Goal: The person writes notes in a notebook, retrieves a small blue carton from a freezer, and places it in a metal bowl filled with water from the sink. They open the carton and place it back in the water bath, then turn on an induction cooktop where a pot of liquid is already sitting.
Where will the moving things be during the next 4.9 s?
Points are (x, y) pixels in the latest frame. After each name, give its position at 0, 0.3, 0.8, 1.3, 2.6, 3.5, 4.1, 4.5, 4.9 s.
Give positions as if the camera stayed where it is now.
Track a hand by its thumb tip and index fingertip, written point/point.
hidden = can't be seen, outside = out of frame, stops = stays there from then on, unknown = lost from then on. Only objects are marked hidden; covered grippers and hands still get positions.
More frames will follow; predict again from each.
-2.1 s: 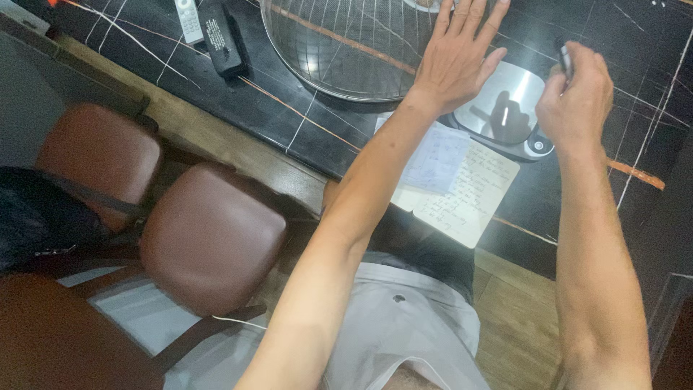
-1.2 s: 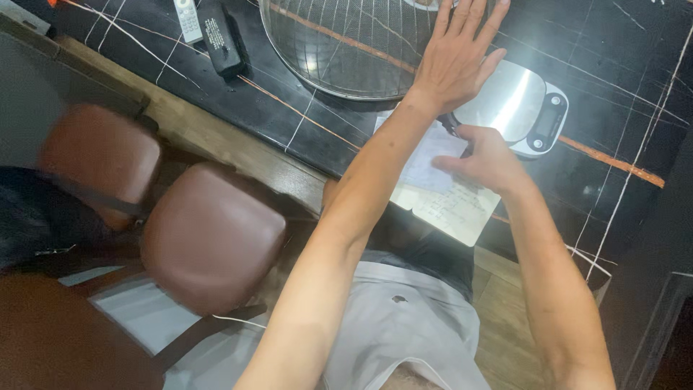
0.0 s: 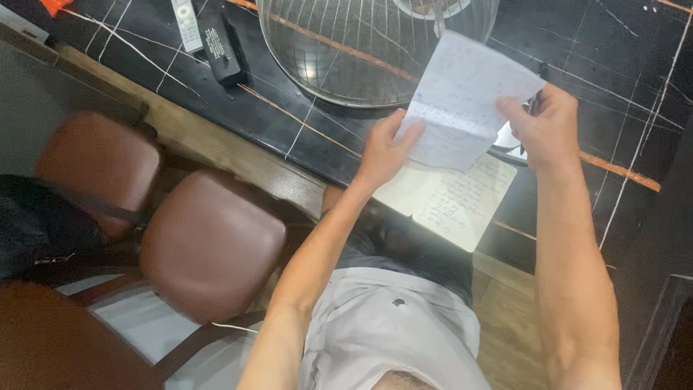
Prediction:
black and silver pen: (538, 95) (512, 98) (515, 105) (513, 106) (487, 133) (495, 129) (495, 133) (489, 143) (489, 146)
handwritten white paper sheets: (466, 105) (449, 122) (455, 118) (453, 116) (438, 148) (439, 140) (444, 148) (444, 143) (444, 141)
left hand: (422, 127)/(419, 122) (419, 133)/(420, 124) (411, 163)/(409, 141) (407, 163)/(402, 139) (401, 147)/(393, 127) (402, 150)/(404, 136) (414, 168)/(416, 126) stops
right hand: (501, 102)/(504, 91) (481, 111)/(481, 106) (486, 107)/(484, 108) (495, 99)/(498, 112) (464, 129)/(477, 125) (460, 137)/(464, 120) (464, 139)/(475, 135) (465, 145)/(466, 146) (469, 146)/(481, 144)

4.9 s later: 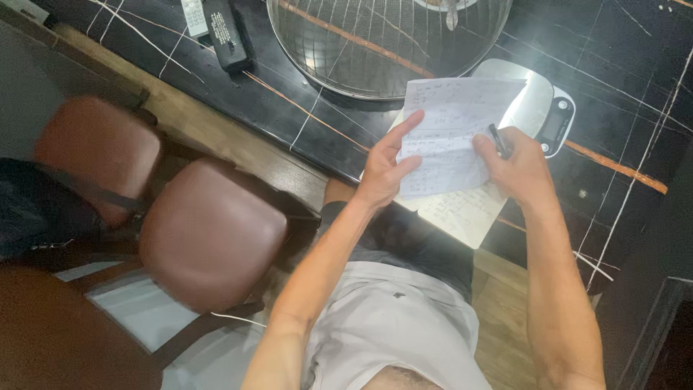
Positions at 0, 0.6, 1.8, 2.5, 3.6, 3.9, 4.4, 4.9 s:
black and silver pen: (499, 143) (517, 143) (524, 150) (522, 152) (509, 146) (502, 149) (505, 173) (453, 247)
handwritten white paper sheets: (453, 136) (456, 137) (457, 143) (454, 148) (448, 149) stops
open cream notebook: (453, 209) (453, 209) (453, 209) (453, 209) (453, 209) (453, 209) (453, 209) (494, 207)
left hand: (419, 164)/(421, 117) (422, 164)/(425, 119) (429, 158)/(430, 126) stops
right hand: (479, 142)/(490, 141) (484, 141)/(488, 143) (490, 152)/(499, 143) (487, 153)/(494, 143) (471, 161)/(485, 124) (470, 158)/(489, 129) (473, 181)/(502, 154) (446, 239)/(449, 227)

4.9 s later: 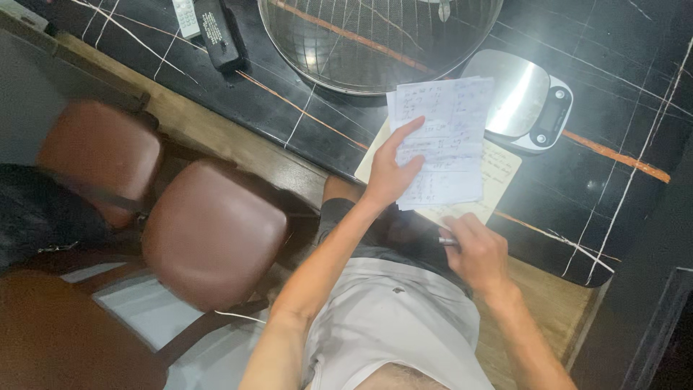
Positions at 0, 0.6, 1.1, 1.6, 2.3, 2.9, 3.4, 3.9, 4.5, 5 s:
black and silver pen: (448, 242) (463, 234) (509, 220) (565, 214) (600, 188) (598, 179) (528, 142) (527, 146) (555, 141) (529, 153)
handwritten white paper sheets: (441, 143) (448, 144) (484, 140) (485, 127) (428, 129) (424, 139) (458, 154) (467, 144) (484, 141) (486, 139)
open cream notebook: (476, 200) (494, 179) (541, 154) (569, 147) (516, 163) stops
left hand: (419, 160)/(422, 120) (427, 160)/(429, 122) (461, 156)/(464, 116) (465, 149)/(467, 108) (407, 151)/(409, 112) (401, 157)/(404, 121) (430, 170)/(439, 126) (442, 157)/(440, 107) (451, 168)/(457, 114) (457, 151)/(452, 106)
right hand: (441, 233)/(444, 221) (457, 232)/(458, 219) (502, 224)/(505, 203) (548, 209)/(558, 197) (653, 187)/(589, 177) (624, 157)/(585, 156) (512, 137)/(508, 126) (511, 141)/(513, 128) (535, 137)/(535, 122) (501, 168)/(522, 129)

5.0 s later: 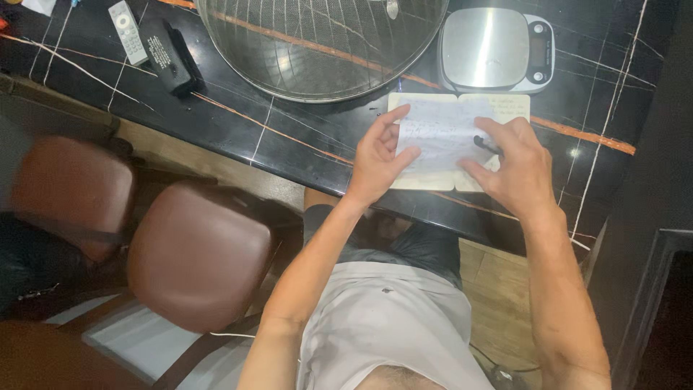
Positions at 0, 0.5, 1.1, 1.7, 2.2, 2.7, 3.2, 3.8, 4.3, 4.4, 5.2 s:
black and silver pen: (487, 146) (488, 156) (487, 165) (529, 149) (519, 147) (514, 131) (550, 98) (568, 69) (565, 63) (566, 61) (585, 53)
handwritten white paper sheets: (444, 136) (455, 121) (453, 121) (456, 114) (453, 133) (454, 136) (447, 132) (447, 133) (460, 122) (462, 120) (470, 119)
left hand: (418, 151)/(408, 106) (411, 160)/(403, 121) (415, 148)/(423, 150) (415, 151)/(422, 150) (414, 146)/(405, 143) (417, 145)/(400, 138) (416, 145)/(420, 118) (415, 144)/(420, 117) (423, 125)/(431, 92) (425, 124)/(433, 89) (435, 120)/(444, 76)
right hand: (463, 163)/(478, 124) (491, 153)/(487, 127) (480, 166)/(485, 133) (485, 152)/(489, 135) (482, 157)/(486, 149) (484, 138)/(494, 140) (526, 102)/(546, 94) (543, 73)/(549, 82) (540, 65)/(552, 74) (540, 64)/(554, 73) (569, 49)/(565, 63)

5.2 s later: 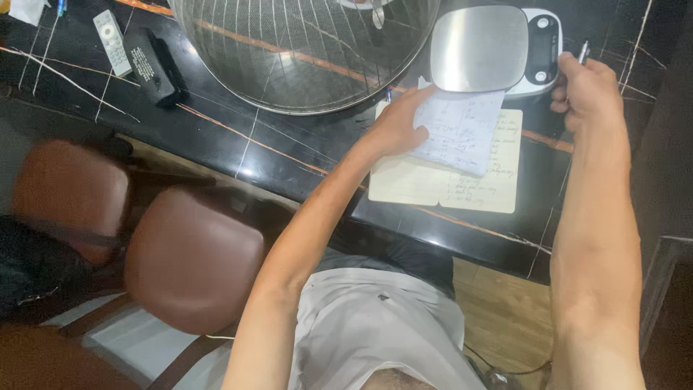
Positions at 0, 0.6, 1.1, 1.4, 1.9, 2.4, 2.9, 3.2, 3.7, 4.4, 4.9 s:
black and silver pen: (581, 58) (669, 35) (614, 59) (609, 47) (498, 100) (523, 108) (484, 101) (473, 101) (478, 104) stops
handwritten white paper sheets: (459, 128) (486, 92) (495, 65) (495, 62) (484, 56) stops
silver digital kitchen scale: (495, 51) (570, 21) (539, 27) (534, 32) (535, 18) stops
left hand: (421, 131)/(431, 85) (449, 93)/(457, 46) (462, 56)/(468, 26) (469, 63)/(478, 47) (490, 113)/(482, 80) (473, 110)/(456, 81) (395, 165)/(390, 130) (378, 173)/(367, 131) (364, 161)/(355, 126) (355, 212)/(343, 171) (363, 229)/(344, 173)
right hand: (562, 57)/(558, 71) (643, 24)/(644, 29) (599, 38)/(600, 40) (588, 45)/(588, 49) (514, 100)/(497, 90) (539, 112)/(522, 97) (491, 110)/(485, 87) (490, 101)/(481, 73) (570, 114)/(572, 103) (547, 215)/(565, 176) (543, 221)/(564, 179)

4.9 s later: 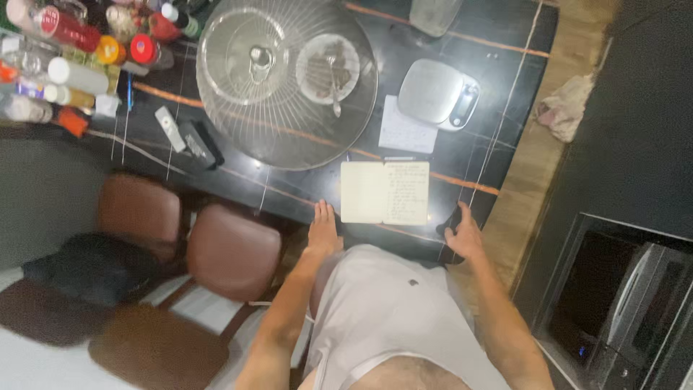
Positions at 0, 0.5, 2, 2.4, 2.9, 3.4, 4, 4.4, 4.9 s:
left hand: (340, 241)/(327, 207) (343, 242)/(327, 205) (495, 238)/(462, 204) (502, 228)/(476, 209) (545, 166)/(511, 177) (613, 15)/(584, 46) outside outside outside
right hand: (448, 231)/(462, 203) (438, 240)/(460, 210) (619, 274)/(613, 277) (662, 162)/(661, 157) outside outside outside outside outside

